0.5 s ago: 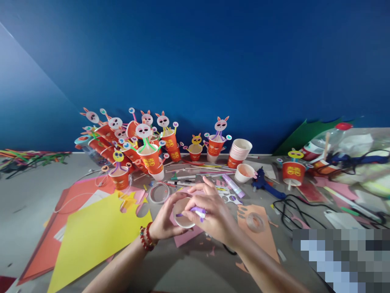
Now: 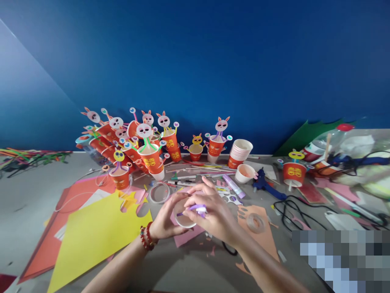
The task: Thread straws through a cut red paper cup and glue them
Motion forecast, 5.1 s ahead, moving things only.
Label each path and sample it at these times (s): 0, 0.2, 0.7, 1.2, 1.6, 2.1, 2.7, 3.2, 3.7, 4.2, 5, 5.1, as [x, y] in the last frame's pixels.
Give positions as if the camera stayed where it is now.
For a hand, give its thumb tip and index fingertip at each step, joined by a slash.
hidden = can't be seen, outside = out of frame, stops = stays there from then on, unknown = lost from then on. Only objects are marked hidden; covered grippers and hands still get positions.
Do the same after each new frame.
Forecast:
white straw with purple straw arms: [197, 209] [200, 219] [195, 218] [194, 198] [194, 192] [192, 197] [192, 199] [193, 201] [192, 200] [188, 203] [189, 198] [190, 198]
left hand: [190, 229]/[186, 196] [190, 228]/[184, 194] [189, 230]/[179, 188] [190, 233]/[180, 185] [188, 240]/[187, 191] [189, 244]/[188, 195] [190, 242]/[189, 195] [189, 244]/[189, 195] [189, 244]/[189, 194] [189, 243]/[189, 194] [187, 241]/[188, 192] [187, 240]/[188, 192]
right hand: [186, 209]/[187, 210] [186, 213]/[185, 215] [188, 211]/[181, 213] [190, 213]/[187, 201] [192, 205]/[191, 207] [192, 208]/[191, 209] [192, 210]/[188, 208] [191, 211]/[188, 210] [191, 211]/[187, 210] [189, 214]/[182, 210] [187, 213]/[185, 212] [187, 212]/[185, 213]

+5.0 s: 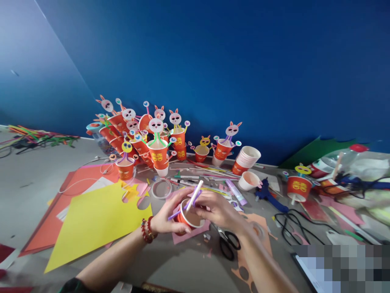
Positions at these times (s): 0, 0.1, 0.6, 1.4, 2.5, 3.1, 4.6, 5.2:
red paper cup with gold print: [190, 216] [190, 216] [191, 216] [188, 212] [193, 220] [193, 220] [198, 221] [195, 215]
white straw with purple straw arms: [194, 198] [194, 198] [194, 197] [198, 191] [202, 196] stops
left hand: [189, 239]/[193, 191] [189, 238]/[193, 192] [189, 237]/[193, 191] [187, 223]/[190, 188] [188, 227]/[193, 192] [187, 229]/[192, 192] [189, 224]/[195, 192] [187, 214]/[192, 192]
right hand: [191, 212]/[189, 211] [191, 211]/[188, 211] [191, 212]/[188, 210] [197, 207]/[199, 210] [200, 194]/[196, 192] [201, 193]/[204, 194] [204, 191]/[208, 191] [201, 194]/[205, 192]

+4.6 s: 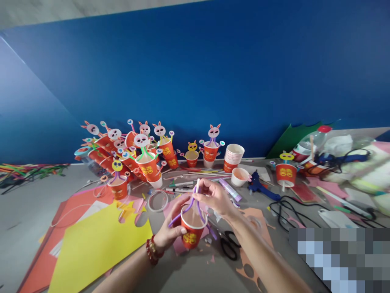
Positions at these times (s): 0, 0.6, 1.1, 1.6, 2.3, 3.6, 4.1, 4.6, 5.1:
left hand: [184, 231]/[187, 198] [182, 221]/[185, 199] [181, 218]/[186, 201] [180, 219]/[185, 198] [180, 219]/[183, 198] [191, 235]/[189, 199] [190, 227]/[189, 202] [187, 225]/[187, 202] [192, 231]/[191, 205]
right hand: [193, 195]/[198, 194] [190, 199]/[195, 195] [191, 197]/[195, 197] [192, 192]/[197, 196] [195, 227]/[192, 196] [205, 227]/[199, 200] [206, 218]/[211, 223] [206, 217]/[210, 222] [206, 212]/[204, 211]

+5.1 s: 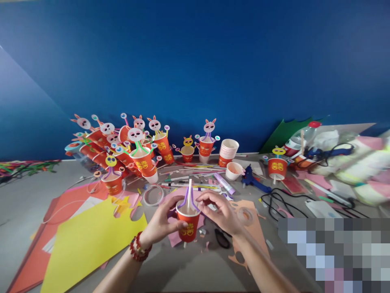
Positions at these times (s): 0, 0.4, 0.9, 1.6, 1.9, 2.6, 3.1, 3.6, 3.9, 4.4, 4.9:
red paper cup with gold print: [188, 221] [190, 226] [191, 225] [186, 221] [186, 221] [190, 219] [189, 213] stops
left hand: [187, 222]/[186, 198] [189, 229]/[189, 202] [190, 230]/[189, 202] [181, 221]/[183, 196] [180, 222]/[181, 194] [187, 220]/[193, 210] [190, 213]/[195, 216] [192, 213]/[197, 216] [191, 213]/[197, 216] [191, 213]/[196, 216] [192, 214]/[198, 219]
right hand: [200, 204]/[199, 204] [193, 207]/[198, 210] [194, 203]/[196, 204] [203, 215]/[200, 206] [202, 215]/[200, 212] [203, 222]/[195, 217] [204, 219]/[196, 216] [202, 217]/[196, 214] [202, 216]/[196, 215] [203, 216]/[197, 216] [202, 213]/[198, 217]

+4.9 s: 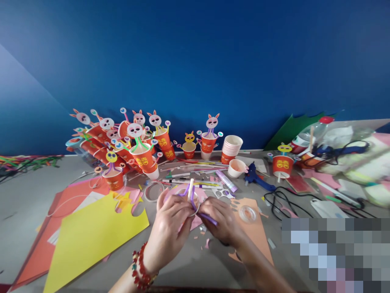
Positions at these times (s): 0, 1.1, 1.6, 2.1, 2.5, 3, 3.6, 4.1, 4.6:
white straw with purple straw arms: [191, 192] [193, 193] [197, 197] [197, 194] [196, 195] [198, 197] [200, 197] [196, 195] [189, 195]
left hand: [192, 213]/[198, 218] [192, 215]/[200, 219] [186, 214]/[196, 218] [191, 216]/[198, 221] [193, 217]/[198, 223] [194, 219]/[200, 225] [195, 220]/[202, 225] [198, 219]/[202, 222] [195, 215]/[200, 220]
right hand: [202, 212]/[199, 215] [201, 214]/[200, 209] [196, 216]/[196, 212] [197, 217]/[198, 215] [198, 220]/[198, 218] [199, 219]/[200, 219] [200, 219]/[200, 217] [201, 217]/[198, 206] [204, 218]/[204, 215]

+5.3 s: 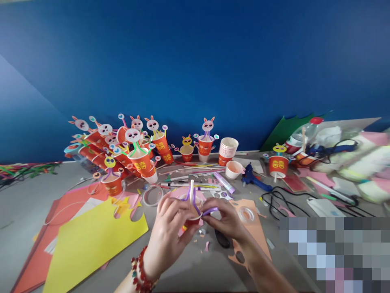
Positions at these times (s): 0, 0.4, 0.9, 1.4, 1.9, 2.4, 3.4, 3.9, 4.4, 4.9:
red paper cup with gold print: [192, 217] [194, 227] [199, 234] [192, 216] [192, 212] [192, 212] [191, 206] [191, 205] [190, 203] [189, 202]
white straw with purple straw arms: [192, 195] [199, 197] [198, 202] [189, 189] [189, 190] [188, 191] [186, 191] [187, 192] [189, 197] [190, 196]
left hand: [195, 222]/[195, 217] [164, 202]/[178, 191] [183, 220]/[188, 219] [183, 206]/[186, 204] [187, 208]/[189, 209] [189, 210]/[189, 212] [190, 213]/[196, 210] stops
right hand: [202, 216]/[201, 213] [210, 213]/[209, 210] [208, 208]/[208, 206] [205, 213]/[202, 211] [197, 218]/[191, 215] [197, 220]/[192, 215] [200, 215]/[196, 213] [201, 218]/[196, 215] [202, 216]/[196, 216] [199, 213]/[196, 214]

